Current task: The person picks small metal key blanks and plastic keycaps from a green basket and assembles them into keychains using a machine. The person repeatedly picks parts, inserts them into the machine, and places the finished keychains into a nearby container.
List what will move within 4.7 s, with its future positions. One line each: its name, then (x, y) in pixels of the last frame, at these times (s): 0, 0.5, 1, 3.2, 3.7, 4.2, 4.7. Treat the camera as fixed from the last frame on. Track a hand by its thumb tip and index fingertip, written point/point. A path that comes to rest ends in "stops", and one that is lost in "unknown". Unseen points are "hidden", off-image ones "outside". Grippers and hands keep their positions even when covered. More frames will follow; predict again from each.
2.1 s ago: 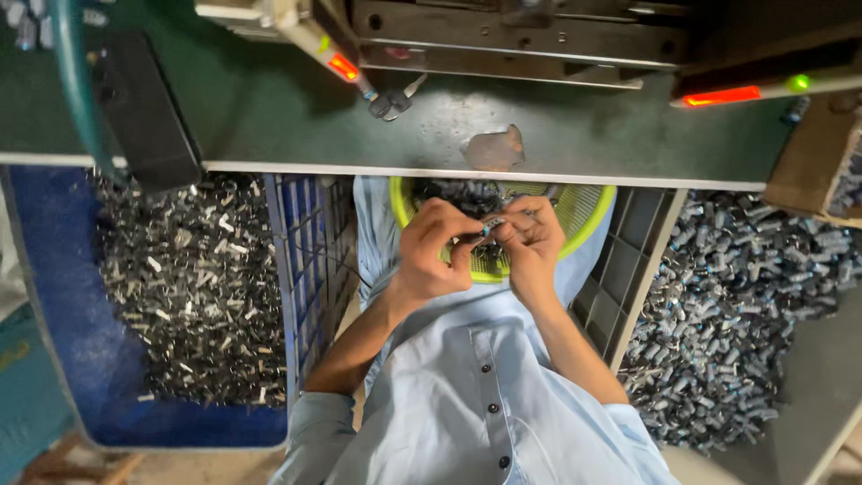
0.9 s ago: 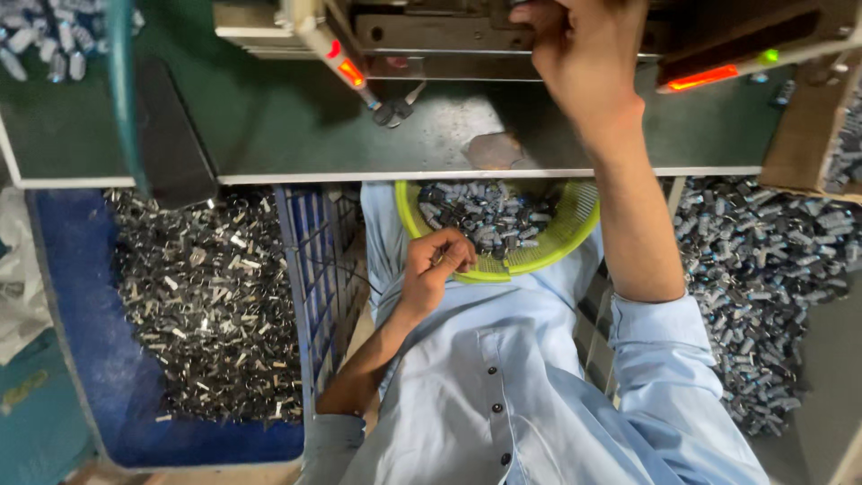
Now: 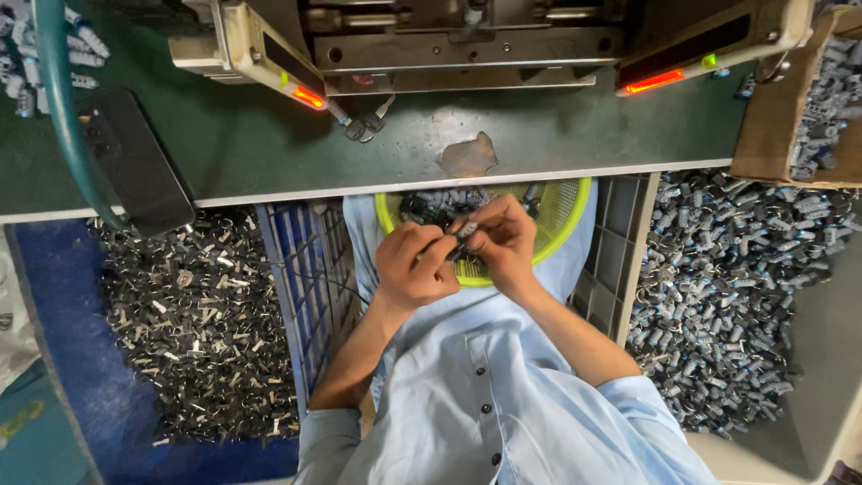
gray plastic part with blue tip: (466, 230) (517, 117) hidden hidden hidden hidden hidden
left hand: (439, 249)/(451, 240) (311, 268)/(369, 266) (445, 237)/(438, 224) unknown
right hand: (470, 238)/(479, 220) (520, 112)/(555, 108) (518, 46)/(493, 34) (415, 187)/(416, 184) unknown

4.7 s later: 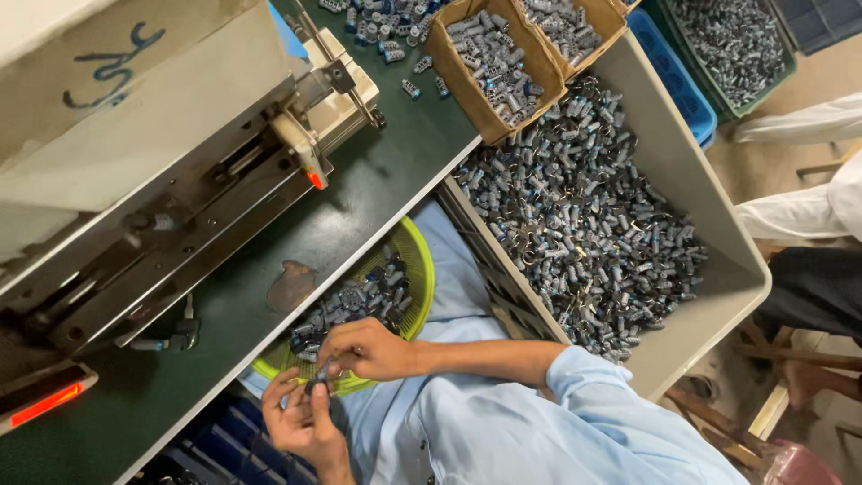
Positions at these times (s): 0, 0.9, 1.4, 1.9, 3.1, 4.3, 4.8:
gray plastic part with blue tip: (325, 375) (313, 312) (206, 178) (201, 189) hidden hidden hidden
gray plastic part with blue tip: hidden hidden hidden hidden (337, 328) (199, 207) (174, 207)
left hand: (317, 389)/(295, 386) (251, 459)/(223, 460) (274, 433)/(293, 395) (313, 328)/(302, 313) (327, 335)/(322, 330) (337, 369)/(349, 372) (322, 378)/(317, 375)
right hand: (337, 361)/(322, 360) (305, 328)/(317, 299) (206, 205)/(170, 196) (351, 319)/(336, 319) (348, 321)/(332, 312) (246, 191)/(227, 198) (290, 274)/(287, 288)

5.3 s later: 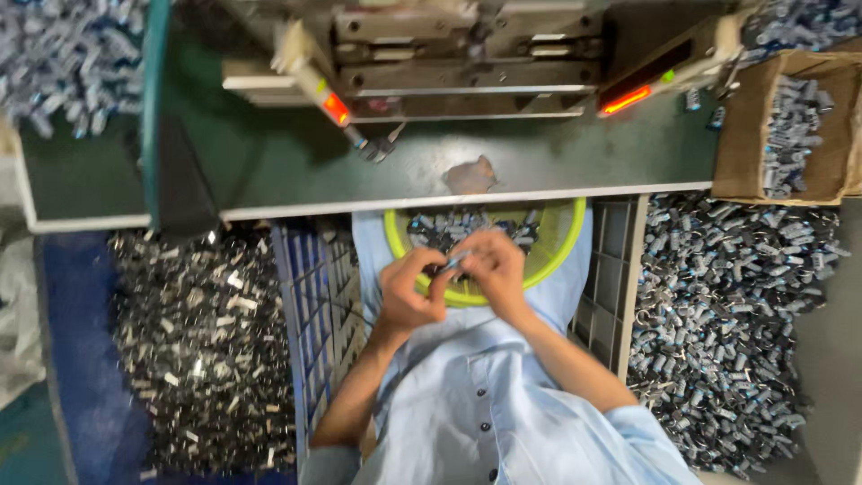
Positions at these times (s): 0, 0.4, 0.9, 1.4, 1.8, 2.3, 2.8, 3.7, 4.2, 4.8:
gray plastic part with blue tip: (455, 260) (472, 242) (467, 190) (459, 124) (452, 57) hidden hidden hidden hidden hidden
gray plastic part with blue tip: hidden hidden hidden hidden (498, 259) (448, 253) (461, 186) hidden hidden hidden
gray plastic part with blue tip: hidden hidden hidden hidden hidden hidden hidden hidden (400, 257) (503, 181)
left hand: (443, 269)/(440, 262) (431, 297)/(433, 282) (434, 274)/(436, 269) (508, 246)/(509, 238) (496, 264)/(498, 249) (438, 256)/(435, 250) (415, 259)/(415, 252) (384, 250)/(384, 250) (385, 254)/(376, 248) (378, 277)/(402, 280)
right hand: (461, 260)/(465, 250) (469, 252)/(479, 235) (505, 73)/(507, 58) unknown

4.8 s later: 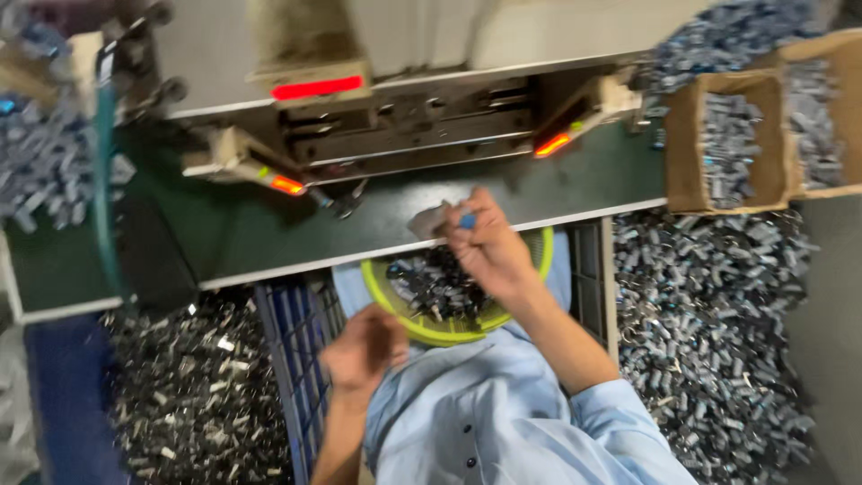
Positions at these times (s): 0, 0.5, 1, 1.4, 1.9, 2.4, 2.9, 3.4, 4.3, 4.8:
gray plastic part with blue tip: hidden hidden hidden hidden (447, 295) (474, 274) (436, 99) (436, 109) hidden hidden
left hand: (354, 328)/(380, 327) (417, 305)/(418, 303) (410, 277)/(411, 265) (405, 269)/(406, 264) (432, 298)/(424, 277) (416, 299)/(403, 276) (425, 319)/(411, 294) (437, 331)/(415, 273) (391, 339)/(395, 340) (417, 304)/(416, 296)
right hand: (462, 233)/(471, 211) (456, 129)/(452, 115) (452, 136)/(427, 127) (455, 293)/(449, 282) (455, 296)/(447, 279) (476, 264)/(484, 266) (442, 107)/(427, 104) (433, 318)/(431, 293) (463, 271)/(481, 255) unknown

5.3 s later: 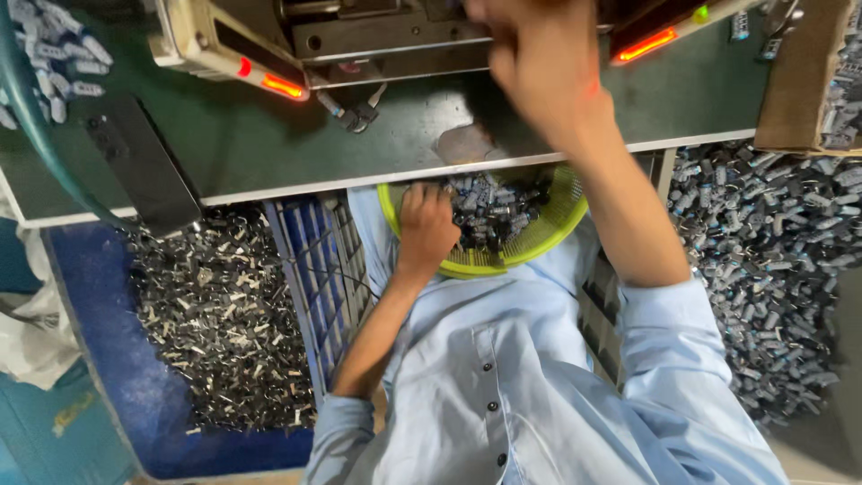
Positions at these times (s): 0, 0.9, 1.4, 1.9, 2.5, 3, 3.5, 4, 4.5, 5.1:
gray plastic part with blue tip: hidden (499, 206) outside outside outside hidden hidden hidden hidden hidden
gray plastic part with blue tip: hidden hidden hidden hidden (459, 228) (520, 116) hidden hidden hidden hidden
black cap with metal strip: hidden hidden hidden hidden (445, 244) (203, 303) hidden hidden hidden hidden
left hand: (448, 211)/(448, 195) (445, 248)/(435, 237) (408, 251)/(429, 251) (428, 247)/(429, 243) (434, 246)/(437, 236) (227, 307)/(228, 288) (451, 249)/(445, 230) (452, 194)/(450, 172) (454, 227)/(457, 213) (471, 226)/(466, 212)

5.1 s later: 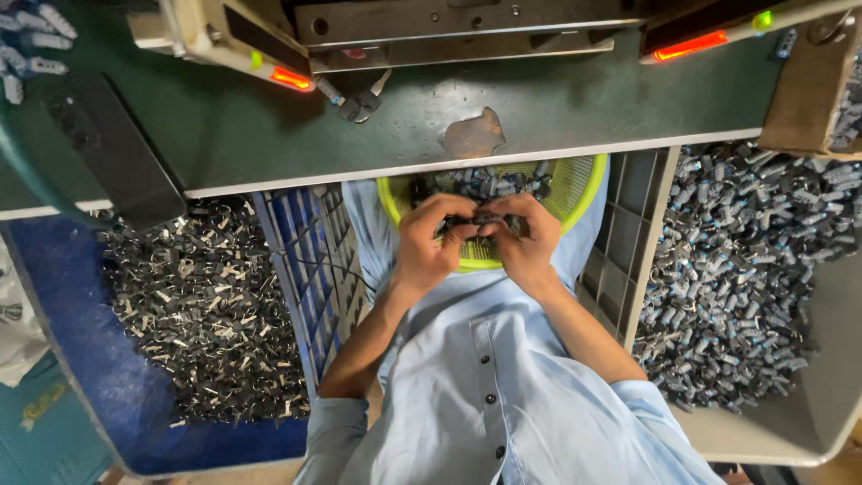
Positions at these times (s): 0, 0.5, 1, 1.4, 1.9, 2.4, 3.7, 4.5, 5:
gray plastic part with blue tip: (488, 220) (521, 185) (505, 87) outside outside hidden hidden hidden hidden
gray plastic part with blue tip: hidden hidden hidden hidden (477, 201) (488, 183) hidden hidden hidden
left hand: (474, 220)/(470, 207) (443, 224)/(442, 217) (400, 237)/(416, 246) (438, 222)/(447, 231) (477, 212)/(465, 198) (426, 245)/(424, 244) (451, 225)/(459, 222) (274, 254)/(286, 264) (406, 243)/(402, 231)
right hand: (487, 218)/(498, 206) (516, 184)/(538, 169) (464, 2)/outside (491, 160)/(489, 173) (489, 200)/(490, 196) (489, 186)/(512, 180) (465, 242)/(471, 204) (485, 219)/(490, 210) (441, 214)/(430, 201)

